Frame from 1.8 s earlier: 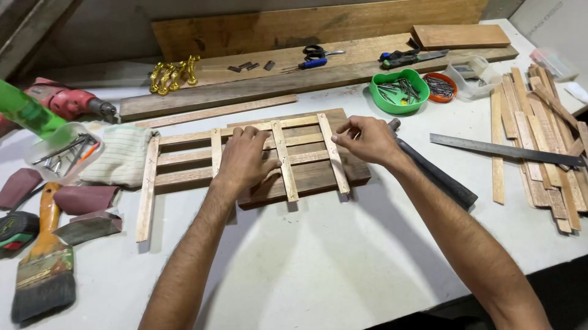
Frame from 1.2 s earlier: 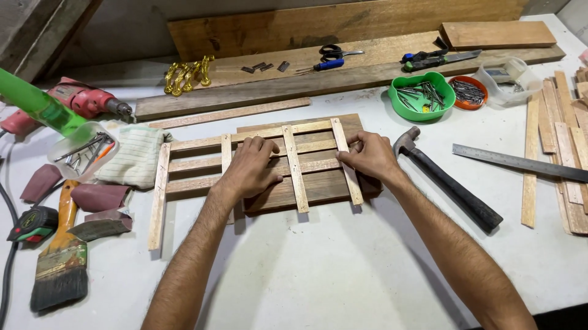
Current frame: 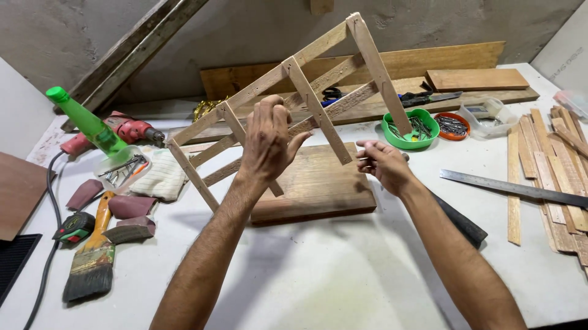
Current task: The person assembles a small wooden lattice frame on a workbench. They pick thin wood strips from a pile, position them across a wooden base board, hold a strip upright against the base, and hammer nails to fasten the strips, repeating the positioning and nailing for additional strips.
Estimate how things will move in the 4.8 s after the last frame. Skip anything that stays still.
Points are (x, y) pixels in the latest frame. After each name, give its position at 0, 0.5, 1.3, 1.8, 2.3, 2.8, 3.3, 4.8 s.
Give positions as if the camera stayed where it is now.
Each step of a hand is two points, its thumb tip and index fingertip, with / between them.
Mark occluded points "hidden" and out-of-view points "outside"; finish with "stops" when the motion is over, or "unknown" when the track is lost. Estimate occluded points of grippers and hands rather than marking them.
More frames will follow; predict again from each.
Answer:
wooden lattice frame: (285, 119) (290, 132) (303, 123) (242, 103) (60, 131) outside outside (36, 236)
left hand: (310, 137)/(286, 120) (313, 125)/(285, 115) (264, 124)/(258, 114) (173, 126)/(169, 119) outside outside outside (22, 164)/outside
right hand: (368, 144)/(358, 145) (304, 157)/(294, 144) (315, 136)/(307, 130) (241, 120)/(243, 126) (22, 151)/(29, 149) outside outside (63, 144)/(63, 112)

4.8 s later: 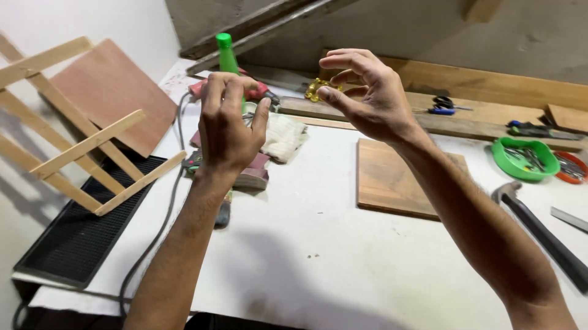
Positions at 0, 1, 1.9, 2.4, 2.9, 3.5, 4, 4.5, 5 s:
thin wood strip: (331, 123) (331, 123) (356, 133) (386, 128) (415, 141) (408, 165) (400, 169) (400, 169) (407, 161)
left hand: (267, 101)/(256, 89) (373, 125)/(372, 121) (347, 128)/(356, 120) (390, 125)/(378, 121) (405, 134)/(378, 131) (408, 164)/(398, 158) (396, 157)/(395, 154) (398, 154)/(396, 152) (407, 148)/(403, 145)
right hand: (320, 92)/(322, 66) (430, 137)/(430, 132) (417, 133)/(416, 127) (470, 126)/(469, 122) (514, 142)/(508, 142) (454, 166)/(449, 158) (445, 165)/(442, 160) (447, 162)/(445, 156) (455, 155)/(454, 148)

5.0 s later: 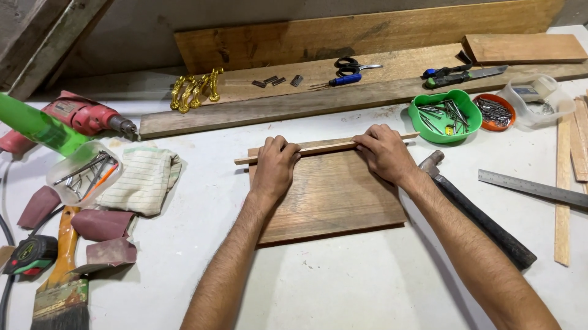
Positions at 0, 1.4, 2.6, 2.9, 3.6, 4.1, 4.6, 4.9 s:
thin wood strip: (327, 147) (316, 142) stops
left hand: (301, 154)/(297, 151) (578, 201)/(587, 184) (564, 194)/(582, 187) outside outside (585, 229)/outside (571, 221)/outside outside
right hand: (359, 149)/(355, 141) outside outside outside outside outside outside outside

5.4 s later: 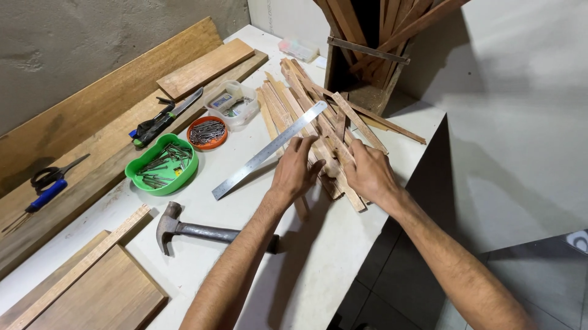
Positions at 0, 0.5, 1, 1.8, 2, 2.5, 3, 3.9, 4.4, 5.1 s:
thin wood strip: (72, 273) (72, 273) (72, 273) (72, 273) (72, 273) (72, 273) (72, 273) (72, 273) (85, 271) (64, 265)
thin wood strip: (323, 124) (336, 110) (316, 79) (10, 232) outside outside outside outside outside outside
left hand: (324, 163)/(314, 137) (313, 167)/(288, 141) (315, 154)/(295, 132) (83, 238)/(82, 227) outside outside outside outside outside outside
right hand: (353, 162)/(352, 154) (379, 140)/(381, 143) (376, 132)/(371, 139) (189, 213)/(185, 215) (121, 253)/(122, 255) (61, 318)/(55, 310) (117, 288)/(109, 290) (93, 311)/(80, 289) (65, 284)/(54, 282) (51, 281)/(42, 278)

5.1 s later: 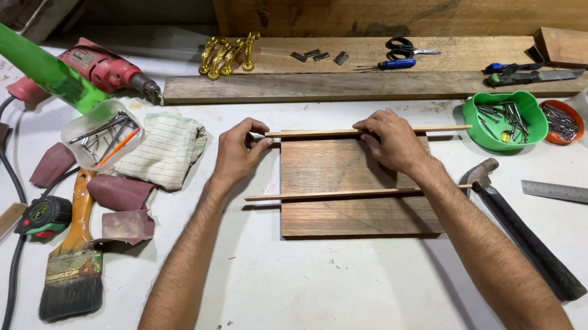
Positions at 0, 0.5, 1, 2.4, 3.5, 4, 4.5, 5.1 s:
thin wood strip: (367, 131) (369, 136) (367, 145) (374, 156) stops
steel ruler: (559, 192) (559, 192) (559, 192) (559, 192) (574, 180) (369, 140) (363, 146) (354, 150)
left hand: (271, 141)/(267, 133) (263, 146)/(256, 128) (278, 160)/(273, 140) (541, 213)/(533, 195) (567, 191)/(574, 166) (343, 163)/(339, 144) (269, 154)/(264, 140) (281, 154)/(278, 144)
right hand: (363, 137)/(358, 128) (368, 141)/(364, 120) (377, 149)/(373, 135) outside outside (443, 180)/(435, 158) (381, 157)/(377, 144) (377, 152)/(369, 143)

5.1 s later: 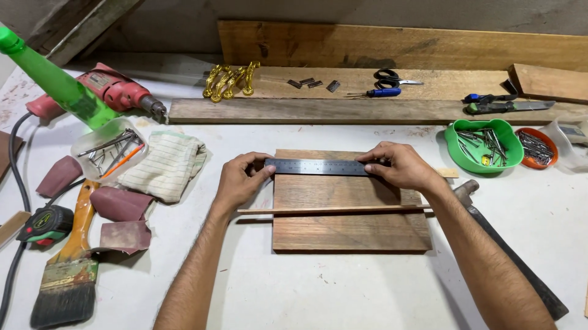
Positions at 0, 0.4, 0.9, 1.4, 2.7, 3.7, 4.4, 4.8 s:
thin wood strip: (362, 171) (362, 171) (362, 171) (362, 171) (362, 171) (362, 171) (358, 155) (361, 148)
steel ruler: (345, 168) (345, 168) (344, 172) (373, 162) (540, 258) (554, 249) stops
left hand: (273, 170)/(270, 160) (273, 170)/(271, 161) (276, 175)/(273, 165) (315, 148)/(312, 147) (555, 230)/(573, 217) (345, 164)/(346, 159) (265, 158)/(268, 149) (272, 152)/(273, 147)
right hand: (365, 169)/(358, 161) (366, 169)/(362, 161) (369, 174)/(367, 166) (424, 173)/(422, 164) (579, 228)/outside (400, 191)/(402, 176) (357, 160)/(355, 153) (359, 154)/(358, 147)

